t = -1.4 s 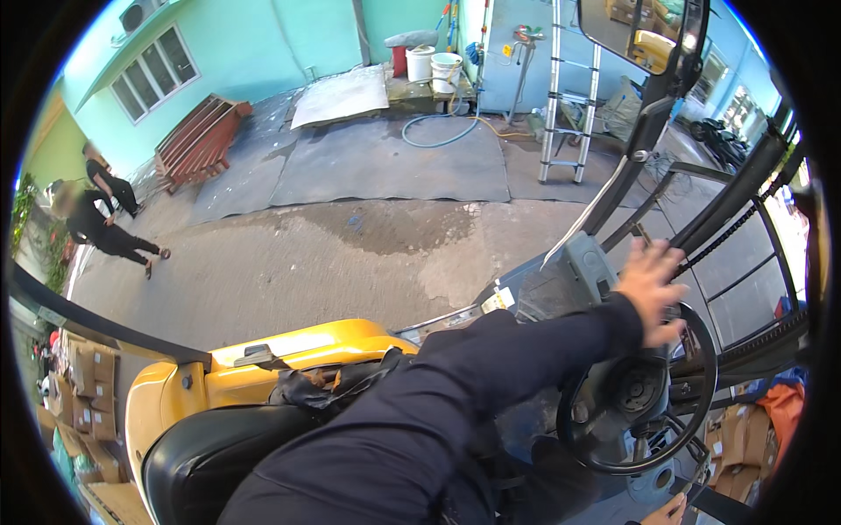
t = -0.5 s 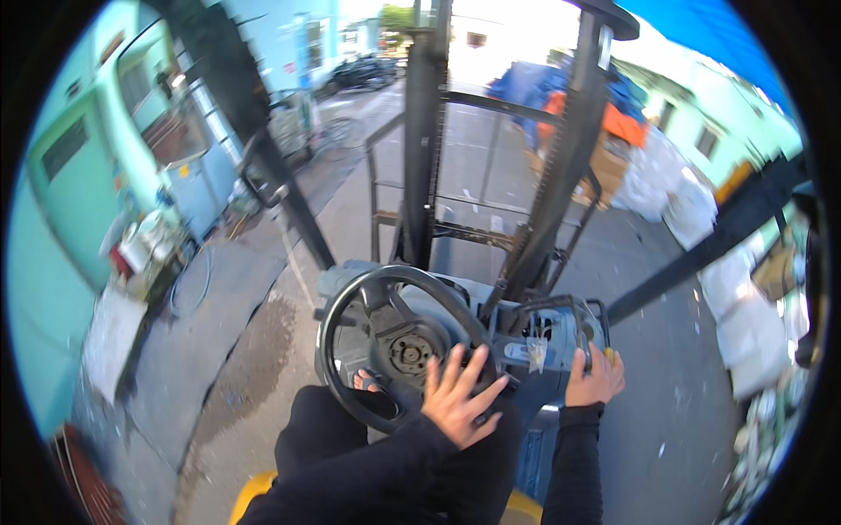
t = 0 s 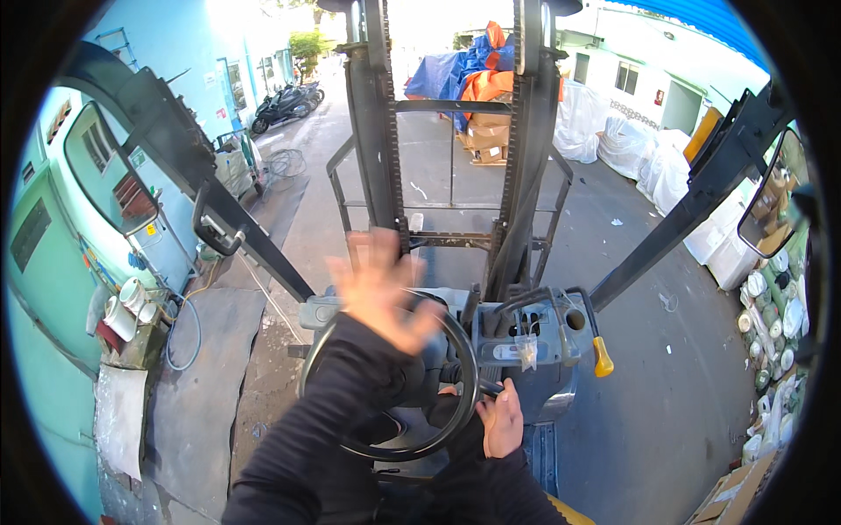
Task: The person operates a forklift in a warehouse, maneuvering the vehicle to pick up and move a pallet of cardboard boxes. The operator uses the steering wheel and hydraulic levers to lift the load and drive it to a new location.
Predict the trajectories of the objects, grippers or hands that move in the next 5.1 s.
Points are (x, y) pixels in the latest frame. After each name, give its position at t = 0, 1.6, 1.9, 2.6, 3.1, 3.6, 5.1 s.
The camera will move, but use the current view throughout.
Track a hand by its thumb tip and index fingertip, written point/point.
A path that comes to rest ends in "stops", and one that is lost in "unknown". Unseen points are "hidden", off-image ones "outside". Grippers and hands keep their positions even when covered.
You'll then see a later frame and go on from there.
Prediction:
black steering wheel: (389, 374) (344, 394) (349, 360) (344, 251) (339, 201) (339, 174) (403, 135)
yellow-handled hydraulic lever: (602, 357) (588, 360) (578, 339) (537, 277) (480, 247) (423, 219) hidden
gray-handled hydraulic lever: (568, 349) (551, 360) (543, 337) (509, 272) (460, 239) (411, 213) hidden
yellow forklift: (440, 315) (428, 348) (412, 316) (366, 219) (361, 179) (363, 167) (416, 131)
left hand: (424, 313)/(411, 272) (342, 460)/(342, 429) (298, 306)/(285, 264) (404, 267)/(404, 258) (368, 211)/(370, 206) (349, 193)/(349, 189) (384, 148)/(388, 145)
right hand: (508, 392)/(503, 381) (544, 374)/(554, 369) (536, 343)/(547, 340) (489, 262)/(499, 265) (438, 221)/(447, 228) (392, 196)/(398, 205) (379, 178)/(378, 188)

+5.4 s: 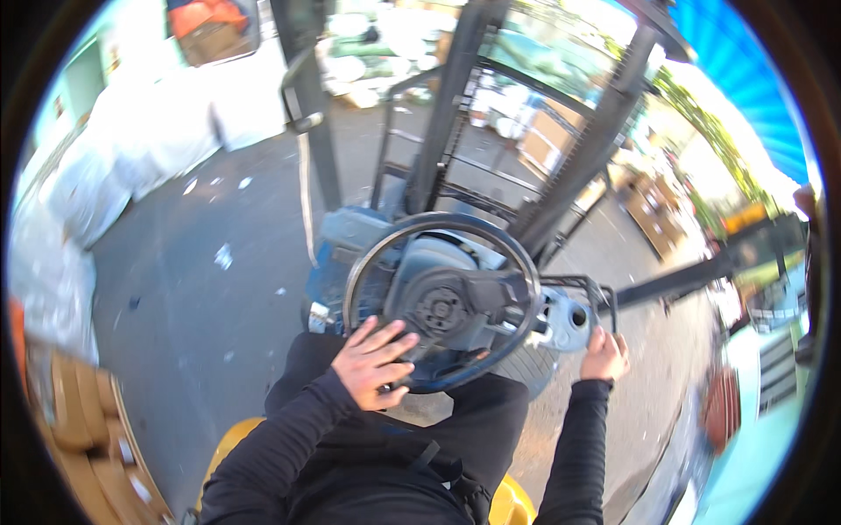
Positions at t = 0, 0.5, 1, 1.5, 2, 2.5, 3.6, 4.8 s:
black steering wheel: (442, 304) (431, 256) (409, 196) (412, 162) (447, 148) (484, 139) (563, 152) (600, 175)
yellow-handled hydraulic lever: (615, 341) (607, 337) (552, 287) (503, 247) (519, 219) (567, 199) (643, 208) (675, 215)
gray-handled hydraulic lever: (594, 328) (586, 316) (534, 271) (493, 237) (495, 219) (544, 202) (621, 209) (670, 211)
yellow forklift: (460, 256) (487, 238) (461, 192) (449, 159) (476, 146) (506, 140) (587, 157) (621, 179)
left hand: (398, 390)/(404, 371) (362, 302)/(374, 286) (348, 203)/(364, 194) (404, 204)/(421, 199) (417, 154)/(429, 146) (464, 136)/(474, 129) (542, 161)/(551, 156) (578, 164)/(585, 157)
right hand: (595, 334)/(598, 337) (585, 322)/(588, 326) (531, 268)/(536, 278) (491, 232)/(499, 242) (493, 216)/(497, 224) (536, 203)/(538, 209) (616, 209)/(621, 215) (666, 204)/(673, 215)

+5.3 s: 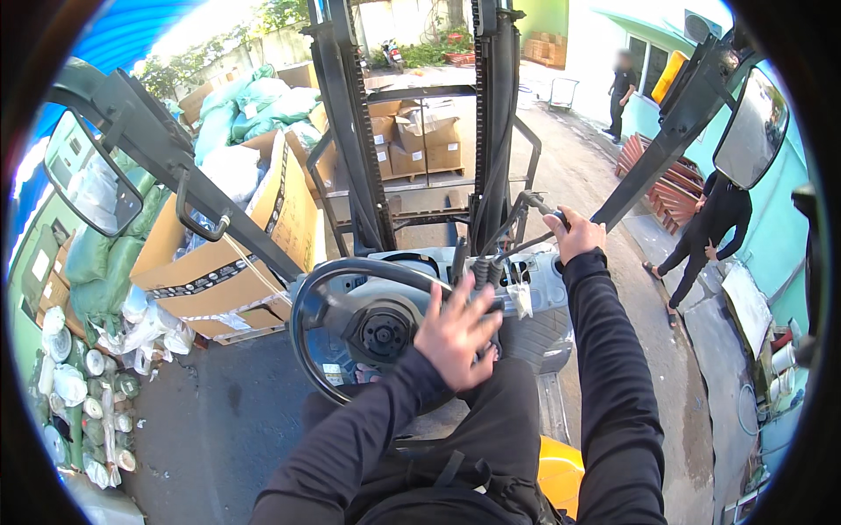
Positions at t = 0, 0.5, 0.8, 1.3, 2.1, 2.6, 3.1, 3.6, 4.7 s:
black steering wheel: (381, 335) (378, 318) (375, 294) (377, 245) (390, 165) (389, 139) (392, 127) (391, 104) (391, 104)
yellow-handled hydraulic lever: (576, 220) (569, 230) (556, 217) (546, 199) (507, 134) (486, 113) (481, 103) stops
gray-handled hydraulic lever: (557, 217) (554, 226) (542, 216) (519, 198) (489, 135) (471, 112) (460, 110) (460, 112) (464, 100)
yellow forklift: (423, 276) (428, 265) (424, 250) (420, 212) (416, 161) (411, 135) (411, 127) (408, 118) (408, 118)
pallet of cardboard boxes: (414, 142) (414, 142) (414, 142) (414, 142) (414, 142) (414, 142) (414, 142) (414, 142) (407, 95)
left hand: (481, 355)/(489, 318) (354, 386)/(358, 351) (314, 262)/(310, 223) (431, 195)/(429, 175) (351, 140)/(345, 134) (358, 118)/(352, 114) (363, 108)/(358, 105) (428, 89)/(423, 80) (450, 121)/(450, 124)
right hand: (546, 217)/(562, 211) (541, 225)/(556, 217) (529, 216)/(545, 208) (516, 201)/(528, 203) (489, 142)/(496, 137) (471, 116)/(480, 115) (464, 118)/(469, 117) (463, 122)/(468, 120) (468, 116)/(476, 117)

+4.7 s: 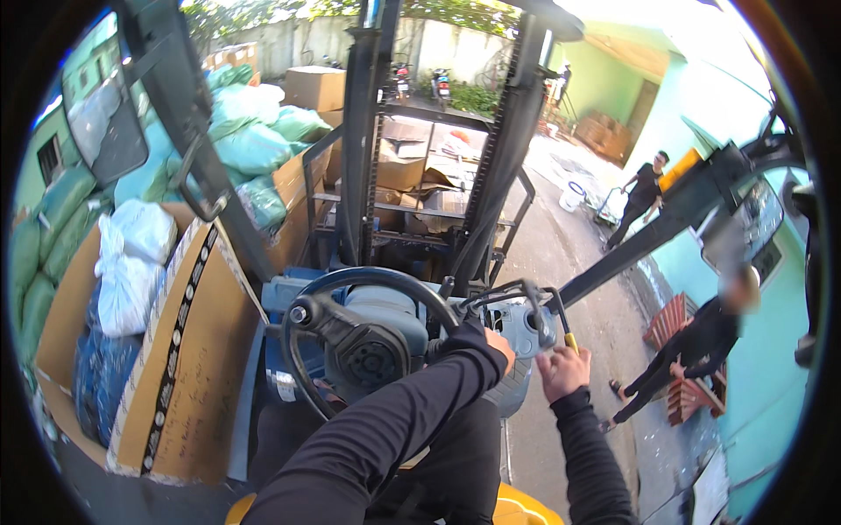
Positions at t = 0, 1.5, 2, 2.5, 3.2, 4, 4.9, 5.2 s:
yellow-handled hydraulic lever: (572, 344) (560, 370) (561, 364) (560, 362) (558, 357) (555, 354) (561, 305) (563, 317)
gray-handled hydraulic lever: (544, 336) (544, 336) (544, 336) (544, 336) (544, 336) (544, 336) (536, 299) (534, 315)
pallet of cardboard boxes: (420, 184) (423, 183) (409, 177) (414, 172) (408, 169) (417, 170) (394, 172) (406, 171)
left hand: (496, 366)/(492, 360) (497, 352)/(492, 351) (501, 360)/(497, 353) (501, 363)/(495, 356) (500, 367)/(495, 360) (496, 356)/(492, 350) (515, 362)/(510, 359) (515, 365)/(508, 363)
right hand: (535, 367)/(547, 369) (533, 387)/(536, 389) (538, 383)/(540, 385) (536, 380)/(539, 381) (534, 376)/(537, 378) (530, 372)/(533, 373) (547, 310)/(556, 301) (540, 324)/(547, 314)

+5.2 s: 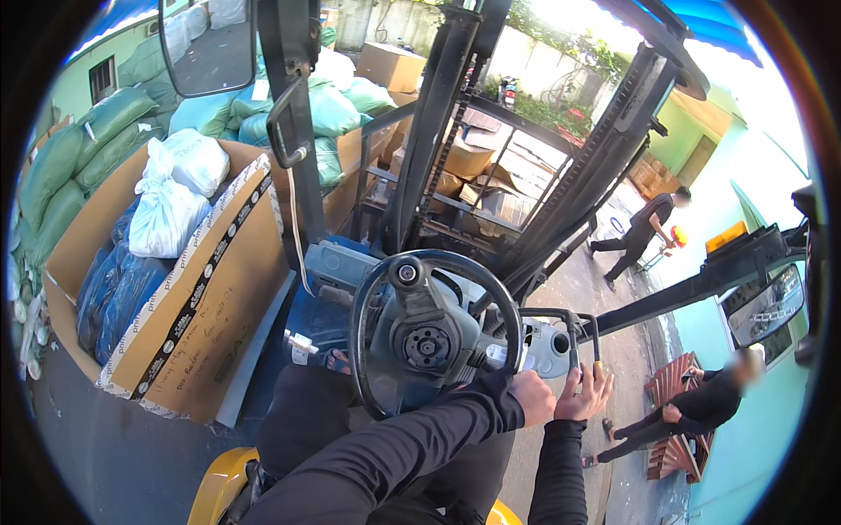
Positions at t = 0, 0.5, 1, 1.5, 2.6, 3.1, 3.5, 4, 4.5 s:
black steering wheel: (431, 341) (431, 341) (389, 374) (343, 476) outside hidden hidden hidden hidden
yellow-handled hydraulic lever: (598, 371) (594, 392) (588, 412) (583, 432) outside hidden hidden hidden hidden
gray-handled hydraulic lever: (576, 366) (567, 396) (558, 424) (548, 450) outside hidden hidden hidden hidden
yellow forklift: (447, 291) (447, 291) (400, 314) (388, 376) outside outside hidden hidden hidden
pallet of cardboard boxes: (484, 181) (444, 192) (415, 196) (436, 237) (350, 482) outside hidden hidden hidden
left hand: (542, 409)/(536, 405) (545, 406)/(542, 403) (512, 442)/(524, 426) outside/(450, 523) outside unknown
right hand: (575, 372)/(583, 365) (585, 363)/(597, 365) (560, 375)/(567, 378) (553, 448)/(563, 442) outside unknown

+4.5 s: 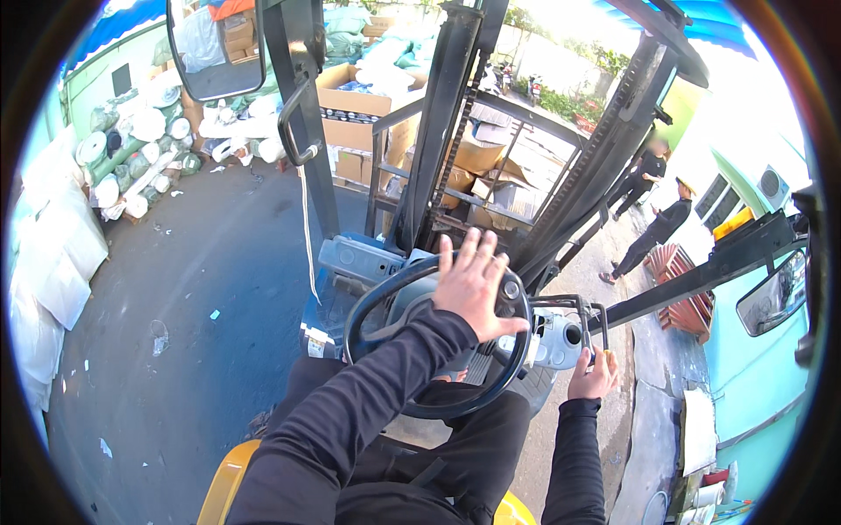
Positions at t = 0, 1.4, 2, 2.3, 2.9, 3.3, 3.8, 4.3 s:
black steering wheel: (439, 337) (430, 452) (470, 485) (460, 500) outside (448, 522) outside (425, 479)
yellow-handled hydraulic lever: (608, 357) (645, 428) (653, 432) (652, 465) (652, 465) (651, 471) (643, 471) (645, 445)
gray-handled hydraulic lever: (587, 352) (629, 430) (635, 436) (638, 462) (638, 462) (635, 472) (625, 475) (626, 450)
yellow forklift: (453, 289) (484, 383) (464, 399) (480, 421) (487, 446) (483, 455) (493, 455) (482, 416)
pallet of cardboard boxes: (493, 177) (560, 227) (518, 245) (578, 300) (586, 342) (592, 349) (636, 359) (650, 327)
left hand: (521, 326)/(501, 255) outside (611, 482)/(631, 435) outside outside outside outside outside
right hand: (585, 353)/(594, 348) (639, 448)/(647, 438) (641, 456)/(651, 441) outside/(606, 502) (634, 505)/(615, 485) (647, 502)/(647, 492) (638, 505)/(643, 493) (645, 474)/(649, 464)

